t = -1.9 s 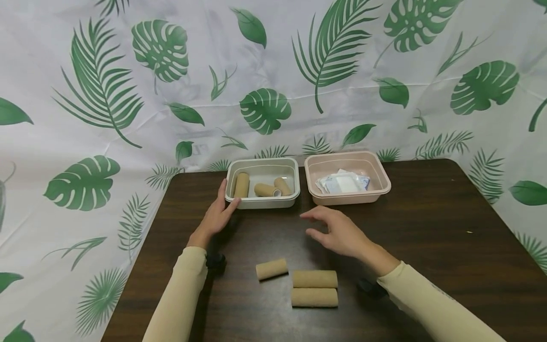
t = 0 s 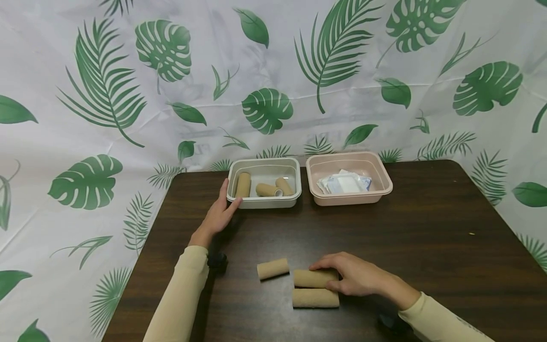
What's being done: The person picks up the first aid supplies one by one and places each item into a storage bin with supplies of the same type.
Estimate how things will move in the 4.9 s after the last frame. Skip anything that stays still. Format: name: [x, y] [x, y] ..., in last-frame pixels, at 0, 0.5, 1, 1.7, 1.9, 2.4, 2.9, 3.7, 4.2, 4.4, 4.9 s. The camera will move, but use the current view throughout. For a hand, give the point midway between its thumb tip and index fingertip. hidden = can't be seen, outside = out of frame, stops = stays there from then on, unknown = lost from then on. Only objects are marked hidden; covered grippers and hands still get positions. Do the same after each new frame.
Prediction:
long tan bandage roll: [315, 278] [311, 270] [303, 253] [280, 219] [275, 210] [267, 186] [254, 183] stops
right hand: [319, 276] [314, 267] [306, 251] [286, 218] [281, 208] [272, 185] [267, 182] [275, 204] [304, 275] [308, 291] [317, 297]

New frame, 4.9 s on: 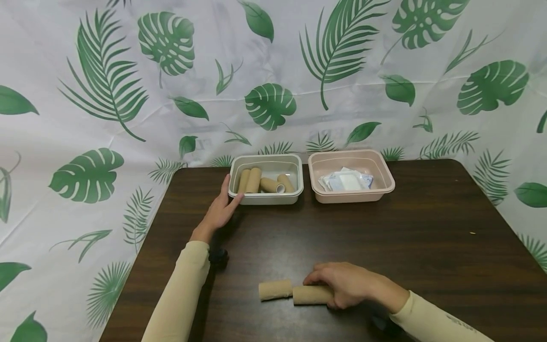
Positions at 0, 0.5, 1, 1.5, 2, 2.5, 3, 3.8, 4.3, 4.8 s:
long tan bandage roll: [315, 295] [314, 289] [311, 264] [302, 229] [289, 187] [281, 171] [275, 174] [281, 174] stops
right hand: [318, 294] [318, 287] [313, 262] [307, 229] [294, 188] [285, 171] [282, 174] [292, 181] [283, 245] [269, 304]

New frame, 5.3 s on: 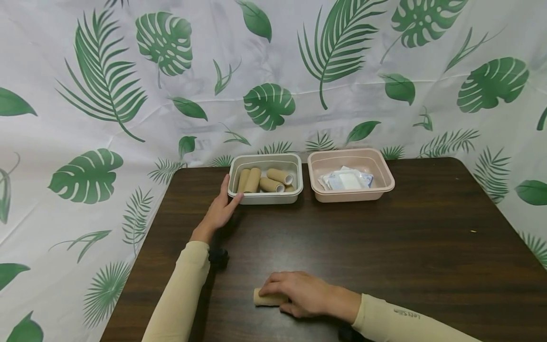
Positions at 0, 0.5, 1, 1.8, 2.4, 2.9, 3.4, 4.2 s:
short tan bandage roll: [271, 297] [271, 297] [269, 252] [260, 179] [258, 183] [263, 188] stops
right hand: [272, 301] [273, 300] [271, 255] [264, 182] [262, 183] [270, 189] [272, 184] [275, 194]

